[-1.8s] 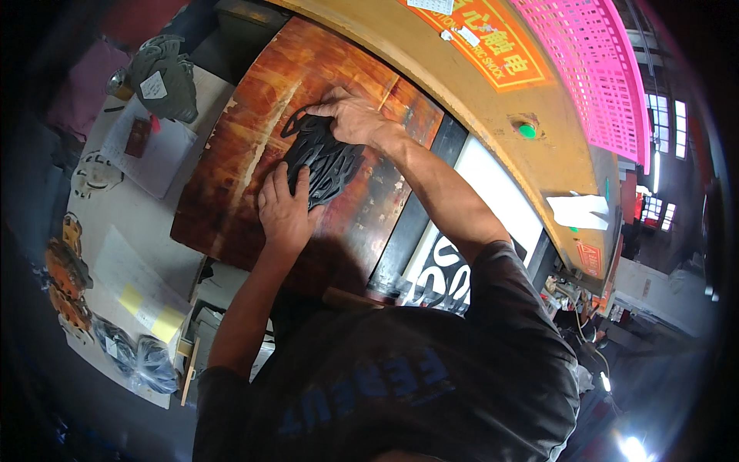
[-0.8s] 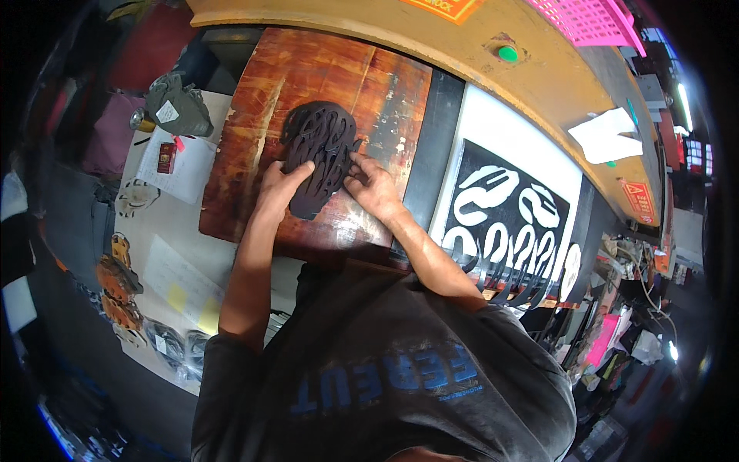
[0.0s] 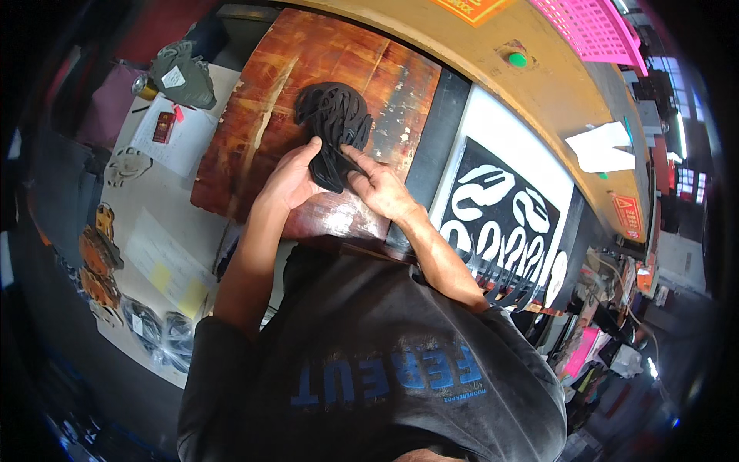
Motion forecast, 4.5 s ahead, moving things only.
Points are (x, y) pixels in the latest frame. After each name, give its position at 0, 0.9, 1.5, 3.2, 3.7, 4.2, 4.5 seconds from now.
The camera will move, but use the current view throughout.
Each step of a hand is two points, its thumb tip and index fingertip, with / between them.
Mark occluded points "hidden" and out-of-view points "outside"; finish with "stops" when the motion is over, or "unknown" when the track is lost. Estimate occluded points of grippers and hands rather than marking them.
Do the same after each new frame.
left hand: (314, 138)/(337, 141) (315, 131)/(337, 138) (319, 129)/(341, 139) (325, 154)/(337, 148) (336, 139)/(343, 142) (328, 142)/(338, 145) (316, 140)/(334, 146)
right hand: (352, 177)/(345, 148) (370, 164)/(354, 128) (349, 180)/(348, 146) (370, 160)/(360, 141) (364, 150)/(361, 137) (364, 151)/(361, 141) (361, 164)/(356, 150)

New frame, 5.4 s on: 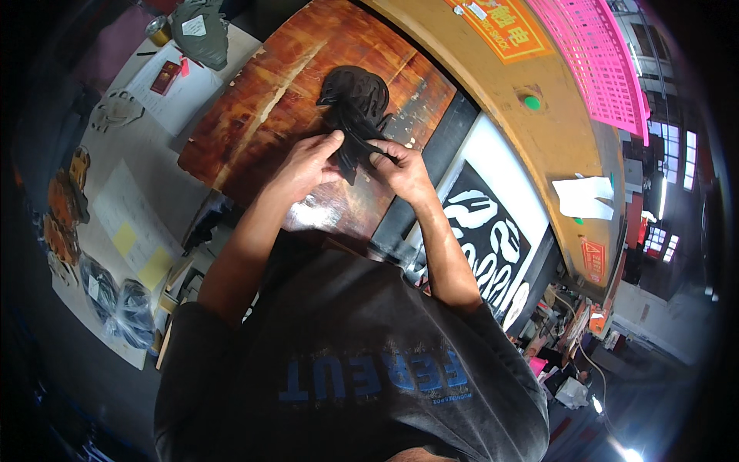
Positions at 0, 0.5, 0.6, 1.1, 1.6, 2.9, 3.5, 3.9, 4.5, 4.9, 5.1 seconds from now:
stack of black cut rubber sole pieces: (353, 118) (352, 118) (352, 118) (351, 121) (353, 119) (401, 168) stops
black rubber scrap sheet with cut-out holes: (487, 239) (487, 239) (487, 239) (487, 239) (487, 239) (461, 247) (468, 330) (420, 359) (372, 353) (294, 398) (305, 385)
left hand: (338, 132)/(347, 142) (346, 136)/(347, 142) (346, 139)/(346, 143) (342, 147)/(343, 147) (327, 137)/(333, 146) (372, 232)/(366, 227) (468, 317)/(453, 310) (526, 319)/(517, 314) (444, 401)/(440, 401) (378, 449)/(387, 447) (382, 359)/(385, 353)
right hand: (372, 157)/(365, 145) (383, 167)/(365, 147) (384, 169)/(364, 146) (375, 165)/(372, 124) (352, 173)/(344, 143) (492, 271)/(502, 271) (477, 397)/(474, 385) (429, 449)/(427, 442) (336, 420)/(330, 415) (261, 446)/(254, 443) (271, 384)/(266, 382)

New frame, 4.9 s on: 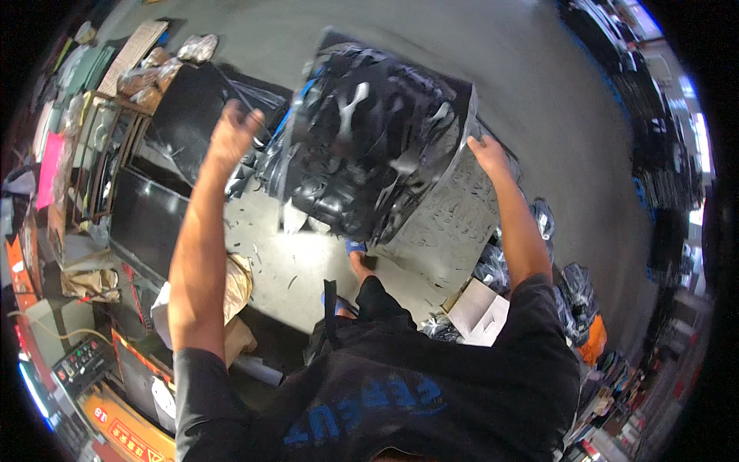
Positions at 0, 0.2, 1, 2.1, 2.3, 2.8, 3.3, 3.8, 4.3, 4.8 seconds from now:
black rubber scrap sheet with cut-out holes: (372, 141) (349, 139) (349, 139) hidden hidden hidden hidden hidden hidden hidden
large black rubber sheet: (148, 219) (148, 219) (148, 219) (164, 229) (157, 234) (178, 237) (162, 374) (257, 439) (248, 441) (246, 447)
left hand: (256, 120)/(232, 107) (273, 288)/(267, 284) (167, 264)/(179, 265) (157, 285)/(172, 286) (149, 283)/(163, 283) (142, 281)/(148, 281) (233, 426)/(237, 421) (322, 456)/(324, 449) outside outside
right hand: (469, 142)/(474, 145) (411, 223)/(415, 221) (229, 168)/(233, 171) (139, 188)/(146, 187) (150, 170)/(166, 162) (175, 180)/(177, 181) (117, 294)/(119, 293) (193, 411)/(195, 410) (188, 423)/(187, 420) (185, 422)/(179, 417)

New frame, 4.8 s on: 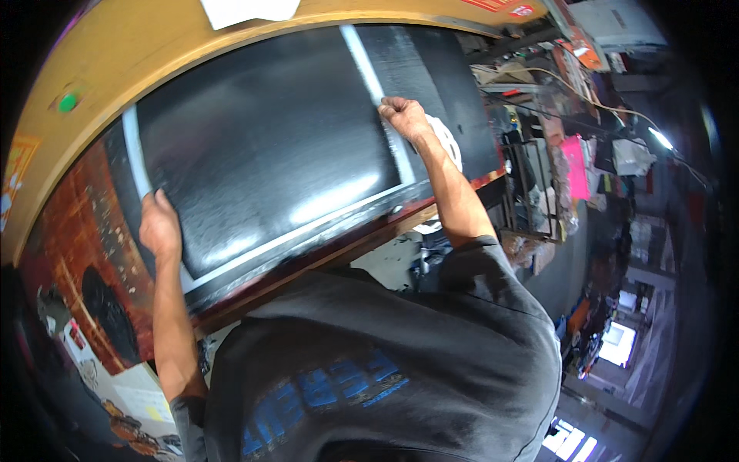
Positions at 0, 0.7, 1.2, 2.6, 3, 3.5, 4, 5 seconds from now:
large black rubber sheet: (271, 150) (243, 149) stops
white sole-shaped cutting die: (446, 143) (443, 142) (207, 202) (165, 97) (165, 97) (165, 97) (165, 97) (221, 139)
sliding wooden press table with white cutting board: (271, 162) (271, 162) (271, 162) (244, 163) (227, 111) (198, 94) (206, 92) (220, 154)
left hand: (161, 192)/(154, 196) (174, 198)/(158, 191) (180, 209)/(160, 198) (175, 221)/(157, 207) (155, 180)/(153, 183) (150, 132)/(148, 139) (144, 151)/(144, 160) (197, 208)/(190, 214)
right hand: (384, 110)/(390, 104) (432, 145)/(437, 99) (196, 211)/(197, 145) (218, 169)/(239, 140) (337, 34)/(358, 29) (220, 91)/(221, 86) (220, 106)/(228, 107) (216, 170)/(223, 130)

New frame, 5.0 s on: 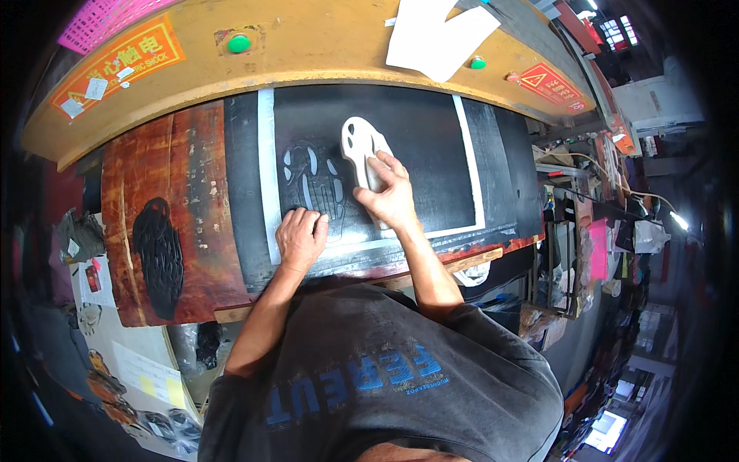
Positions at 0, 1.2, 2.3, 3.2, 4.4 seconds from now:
white sole-shaped cutting die: (369, 167) hidden (352, 114) (411, 154) hidden
sliding wooden press table with white cutting board: (364, 179) (352, 112) (371, 141) (368, 168) (373, 104)
left hand: (326, 217)/(317, 219) (335, 138)/(328, 140) (342, 150)/(333, 161) (354, 209)/(346, 218) (352, 118)/(346, 120)
right hand: (359, 192)/(369, 160) (443, 88)/(459, 77) (339, 142)/(355, 113) (395, 180)/(407, 160) (410, 109)/(413, 103)

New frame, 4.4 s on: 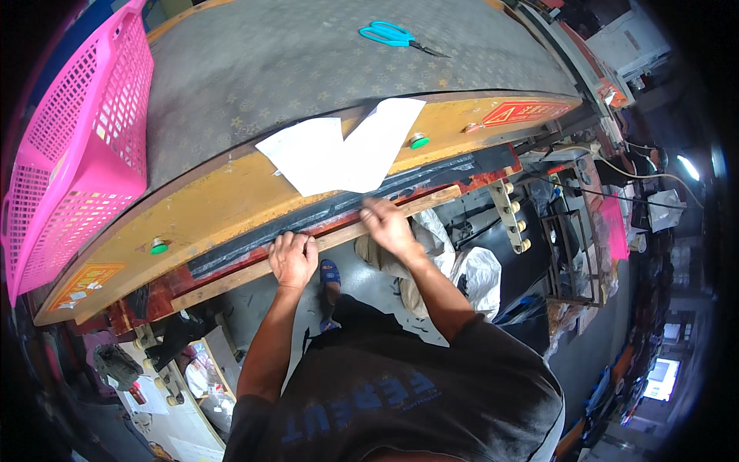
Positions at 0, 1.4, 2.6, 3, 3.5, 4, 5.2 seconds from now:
white sole-shaped cutting die: hidden (414, 241) (410, 265) (413, 271) (416, 277) (419, 282) (518, 320)
sliding wooden press table with white cutting board: (329, 210) (327, 276) (351, 298) (385, 294) (353, 299) (363, 339) (378, 336)
left hand: (311, 239)/(306, 241) (365, 307)/(360, 317) (361, 325)/(357, 325) (364, 314)/(359, 312) (370, 301)/(366, 306) (406, 333)/(398, 337) (392, 342)/(383, 347)
right hand: (368, 210)/(370, 198) (414, 257)/(410, 228) (404, 295)/(423, 262) (411, 299)/(421, 280) (407, 289)/(408, 285) (409, 302)/(421, 273) (533, 323)/(517, 312)

